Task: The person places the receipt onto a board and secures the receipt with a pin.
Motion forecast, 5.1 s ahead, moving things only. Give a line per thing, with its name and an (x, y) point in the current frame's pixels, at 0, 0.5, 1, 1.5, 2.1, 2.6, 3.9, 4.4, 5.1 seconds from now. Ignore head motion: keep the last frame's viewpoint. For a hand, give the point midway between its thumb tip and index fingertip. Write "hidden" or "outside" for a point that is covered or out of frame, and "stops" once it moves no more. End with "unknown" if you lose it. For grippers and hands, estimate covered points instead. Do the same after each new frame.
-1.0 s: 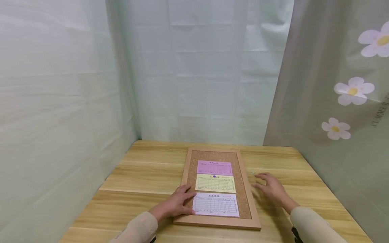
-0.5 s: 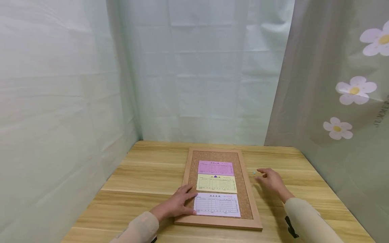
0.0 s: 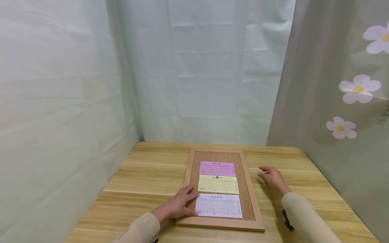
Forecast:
small pale push pin: (257, 174) (258, 173) (257, 174) (256, 174) (256, 174) (258, 174) (247, 169) (239, 173) (228, 179)
right hand: (253, 171) (252, 173) (251, 173) (251, 174) (251, 174) (253, 173) (242, 170) (234, 174) (222, 182)

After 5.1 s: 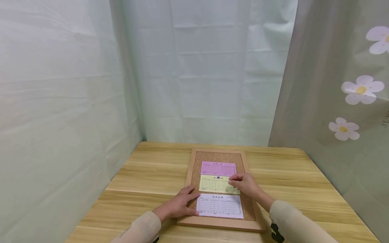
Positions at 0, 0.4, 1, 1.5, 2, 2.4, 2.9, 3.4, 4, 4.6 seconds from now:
small pale push pin: (229, 180) (224, 185) (219, 191) (217, 194) stops
right hand: (223, 182) (217, 187) (213, 193) (211, 197) stops

